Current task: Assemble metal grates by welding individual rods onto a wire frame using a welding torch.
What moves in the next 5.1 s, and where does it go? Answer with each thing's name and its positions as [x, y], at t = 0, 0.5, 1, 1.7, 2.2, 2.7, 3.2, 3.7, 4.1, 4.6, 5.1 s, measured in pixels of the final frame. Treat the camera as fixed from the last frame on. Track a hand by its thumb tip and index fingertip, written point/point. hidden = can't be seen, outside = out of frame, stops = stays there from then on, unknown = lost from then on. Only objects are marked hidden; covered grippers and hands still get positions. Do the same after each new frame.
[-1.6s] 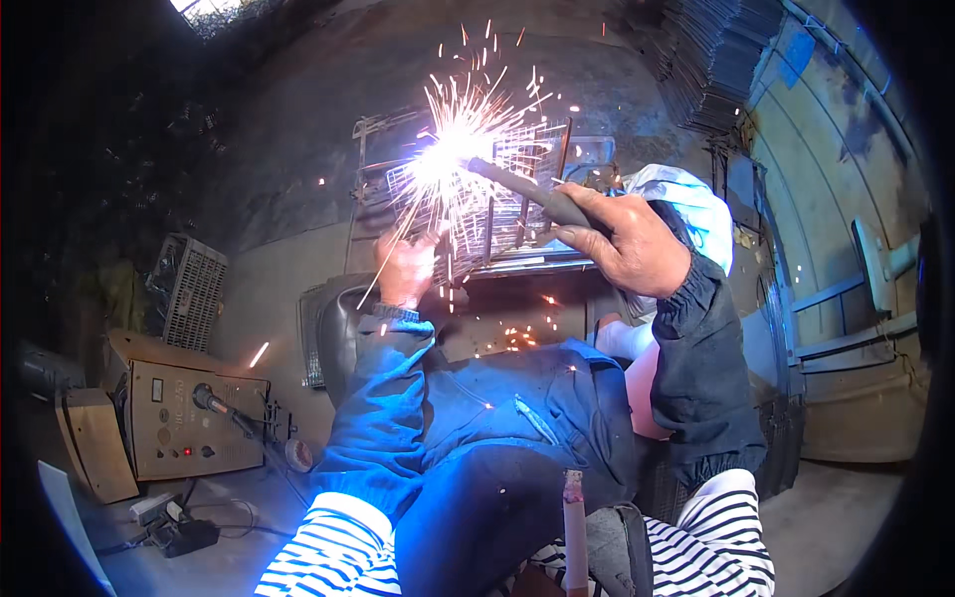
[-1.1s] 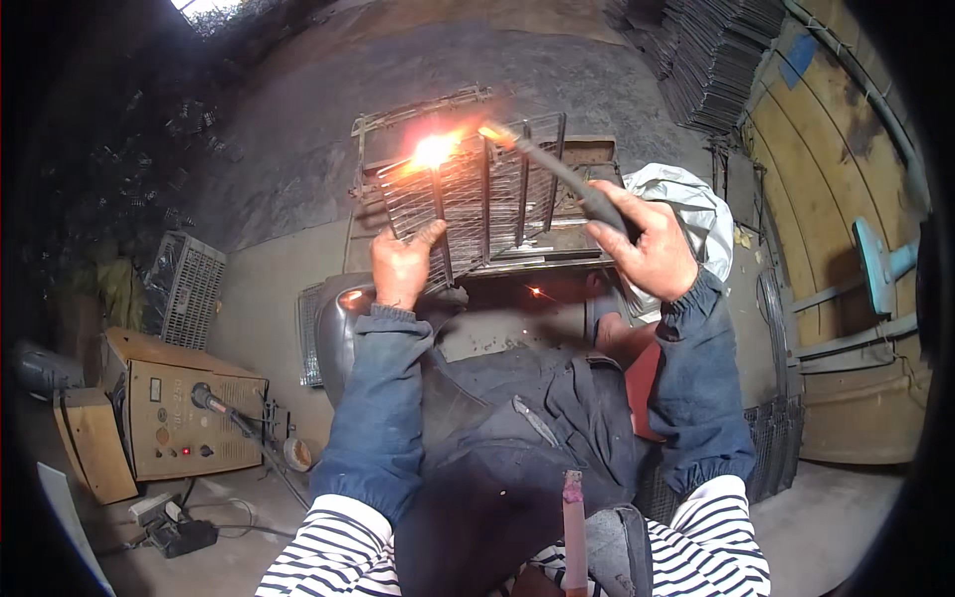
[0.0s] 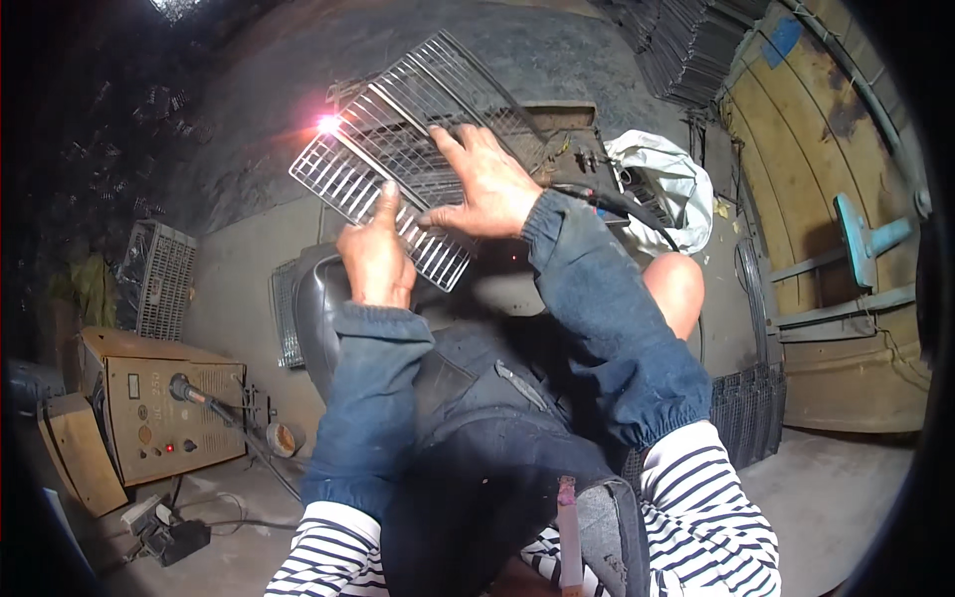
wire grate with crossbars: [413, 157] [462, 121] [521, 117] [718, 419] [707, 425] hidden hidden hidden hidden hidden hidden
metal welding jig frame: [415, 92] [415, 92] [415, 92] [415, 92] [415, 92] [384, 95] [373, 99] [372, 93] [370, 92] [364, 105] [364, 110]
metal rod: hidden hidden hidden hidden hidden hidden [491, 228] [481, 114] [478, 70] [476, 82] [462, 80]
left hand: [390, 184]/[385, 175] [426, 175]/[424, 164] [477, 185]/[476, 175] [418, 149]/[421, 148] [333, 111]/[323, 103] [327, 133]/[313, 149] [349, 139]/[342, 154] [355, 145]/[341, 163] [356, 146]/[345, 159] stops
right hand: [433, 219]/[439, 128] [477, 205]/[480, 133] [559, 166]/[593, 79] [724, 428]/[758, 406] [745, 388]/[768, 360] [535, 228]/[527, 217] [564, 236]/[557, 220] [532, 154]/[512, 124] [493, 82]/[489, 73] [484, 85]/[486, 71] [498, 229]/[490, 219]

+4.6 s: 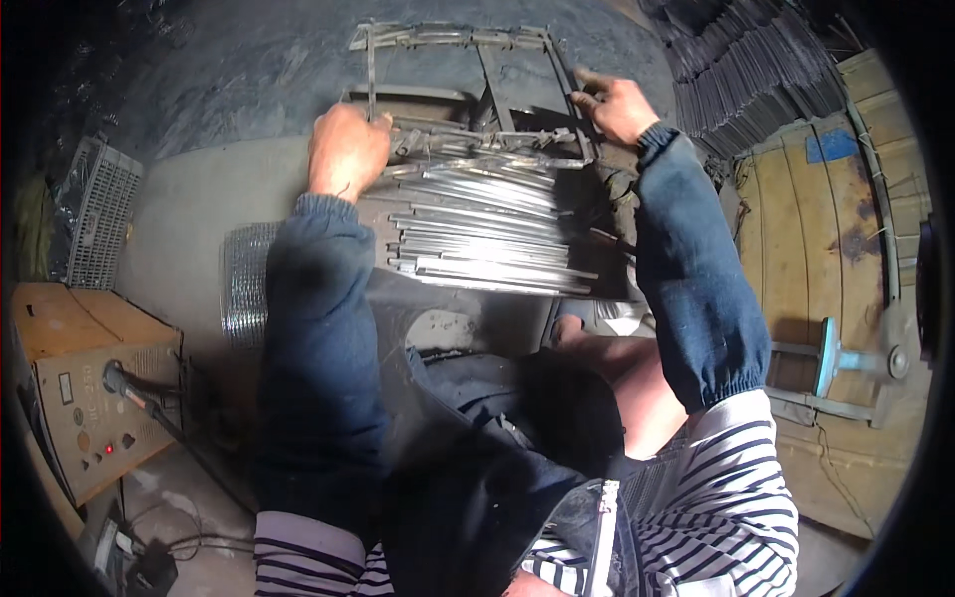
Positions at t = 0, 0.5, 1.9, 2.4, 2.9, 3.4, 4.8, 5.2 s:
metal rod: hidden [480, 256] [529, 81] [534, 91] stops
metal rod: hidden hidden hidden hidden [464, 243] [464, 258] [489, 90] [455, 66]
left hand: [387, 118]/[364, 132] [392, 120]/[370, 129] [392, 128]/[369, 139] [399, 122]/[378, 129] [398, 122]/[376, 129] [399, 134]/[376, 147] [404, 127]/[380, 135] [404, 125]/[381, 129]
right hand: [575, 95]/[576, 76] [540, 279]/[531, 262] [526, 86]/[530, 82] [516, 253]/[509, 233] [523, 266]/[520, 238] [522, 273]/[518, 254] [469, 91]/[478, 72] [542, 238]/[520, 216]

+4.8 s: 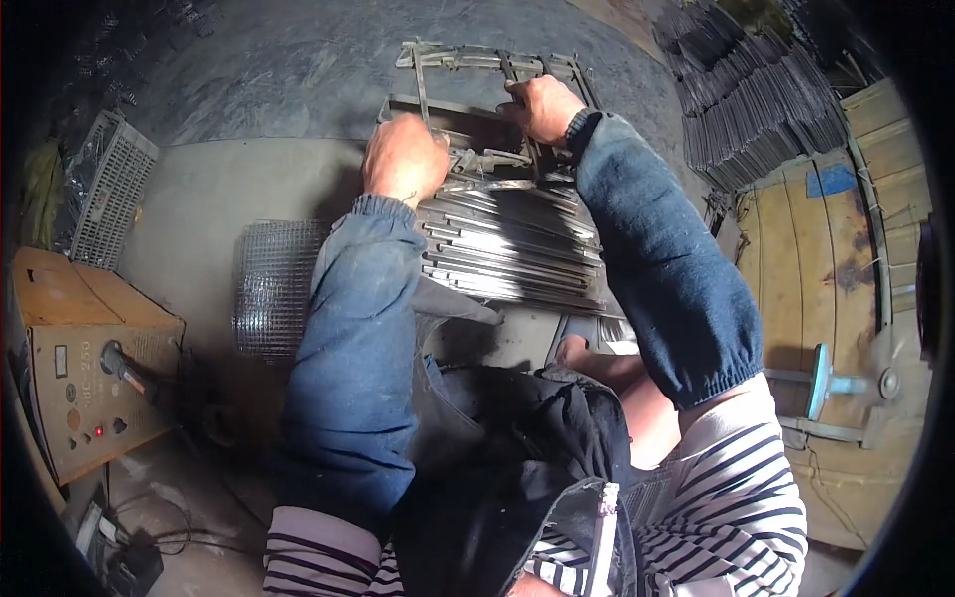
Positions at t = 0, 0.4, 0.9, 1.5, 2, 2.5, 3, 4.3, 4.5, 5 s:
welding torch: [640, 281] [640, 281] [640, 281] [640, 281] [640, 281] [640, 281] [640, 281] [640, 281] [643, 277] [698, 293]
wire mesh panel: [279, 290] [279, 290] [279, 290] [279, 290] [279, 290] [279, 290] [275, 306] [518, 119] [569, 132] [544, 128]
metal rod: [522, 115] [500, 90] [500, 90] [500, 90] [500, 90] [500, 90] [500, 90] hidden hidden hidden
metal rod: hidden hidden [499, 248] [503, 79] [466, 99] [374, 138] [374, 138] hidden hidden hidden
left hand: [443, 141]/[418, 147] [443, 140]/[419, 142] [438, 142]/[414, 145] [446, 143]/[415, 151] [444, 140]/[419, 148] [353, 124]/[327, 158] [284, 385]/[273, 395] [419, 112]/[384, 112] [570, 159]/[567, 121] [550, 182]/[557, 156]
right hand: [502, 113]/[510, 97] [560, 257]/[541, 235] [562, 279]/[544, 254] [519, 121]/[505, 89] [461, 108]/[461, 99] [504, 88]/[517, 51] [621, 210]/[622, 177] [642, 218]/[654, 189] [644, 293]/[649, 277] [678, 313]/[689, 296]

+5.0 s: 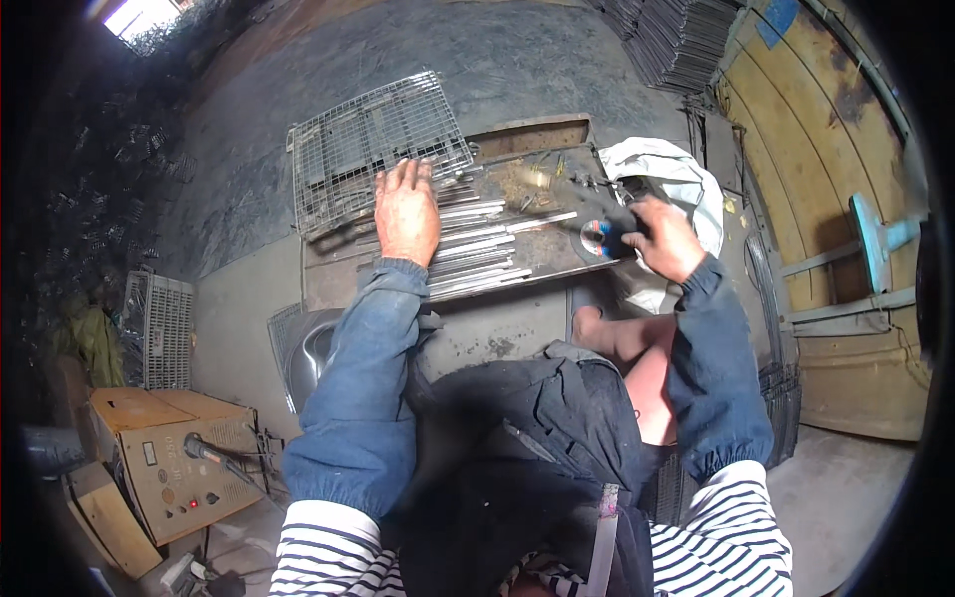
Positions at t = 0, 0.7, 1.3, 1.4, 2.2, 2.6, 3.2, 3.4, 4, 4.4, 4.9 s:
welding torch: [633, 209] [532, 208] [533, 211] [532, 213] [509, 210] [505, 216] [502, 215] [505, 205] [464, 228] stops
left hand: [426, 186]/[424, 161] [419, 191]/[415, 158] [420, 189]/[412, 161] [423, 193]/[417, 162] [412, 186]/[409, 158] [411, 193]/[408, 159] [414, 186]/[409, 156] [402, 206]/[389, 167] [380, 205]/[375, 178] [392, 212]/[383, 185] [382, 204]/[373, 182]
right hand: [628, 240]/[633, 217] [554, 250]/[557, 222] [545, 247]/[544, 222] [548, 247]/[547, 225] [527, 248]/[531, 218] [518, 250]/[521, 219] [516, 248]/[519, 220] [526, 246]/[530, 218] [489, 265]/[490, 233] stops

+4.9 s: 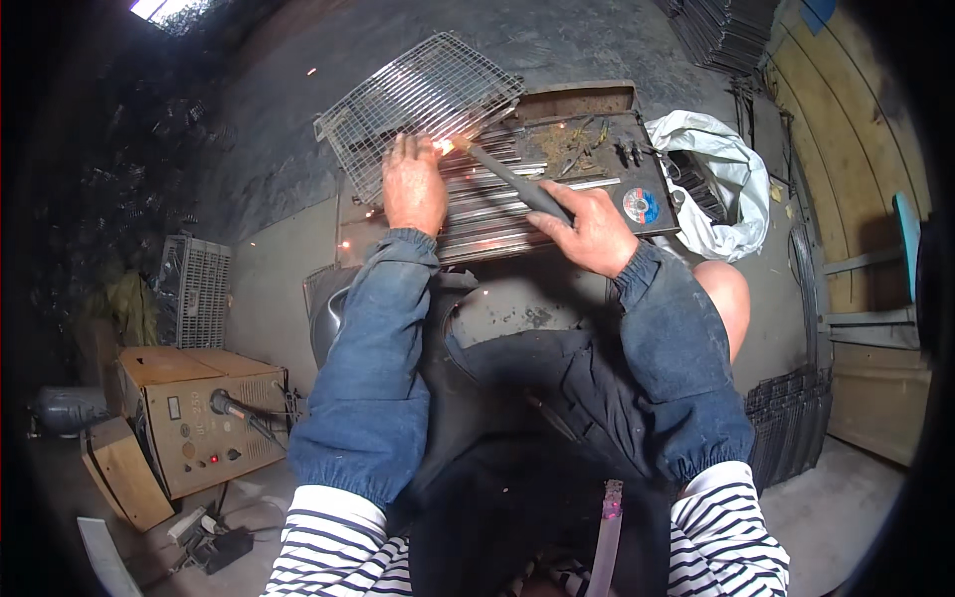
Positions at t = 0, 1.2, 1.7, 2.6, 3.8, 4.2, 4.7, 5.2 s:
welding torch: [516, 182] [494, 214] [490, 206] [496, 203] [593, 147] [579, 158] [572, 165] [572, 162]
wire mesh panel: [419, 113] [424, 109] [423, 109] [427, 108] [448, 102] [451, 97] stops
metal welding jig frame: [419, 121] [425, 118] [425, 118] [425, 118] [448, 108] [451, 103] stops
left hand: [428, 158]/[421, 137] [414, 193]/[401, 157] [408, 181]/[398, 160] [407, 185]/[400, 158] [465, 148]/[459, 126] [490, 139]/[485, 106] [495, 143]/[492, 118] [491, 135]/[485, 100]
right hand: [535, 219]/[539, 189] [511, 245]/[509, 214] [515, 242]/[517, 209] [518, 239]/[518, 206] [610, 201]/[622, 172] [591, 200]/[604, 168] [583, 201]/[588, 177] [586, 201]/[594, 174]

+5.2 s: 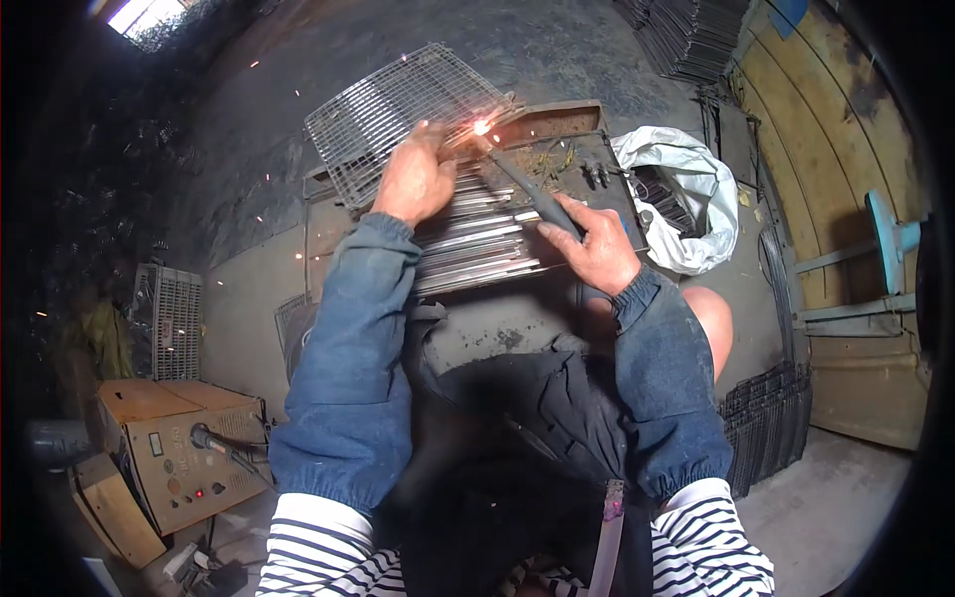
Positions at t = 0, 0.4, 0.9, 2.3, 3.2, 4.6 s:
welding torch: [531, 190] [508, 185] [504, 188] [469, 214] [535, 185] [530, 216]
wire mesh panel: [406, 125] [403, 124] [398, 123] [398, 121] [385, 130] [390, 136]
metal welding jig frame: [406, 131] [403, 130] [398, 129] [399, 128] [385, 136] [387, 140]
left hand: [448, 165]/[441, 128] [418, 175]/[413, 144] [418, 189]/[414, 161] [387, 208]/[381, 190] [429, 180]/[427, 142] [322, 124]/[301, 113]
right hand: [547, 228]/[554, 199] [525, 227]/[535, 198] [514, 229]/[518, 206] [491, 249]/[493, 217] [555, 230]/[565, 199] [558, 249]/[560, 218]

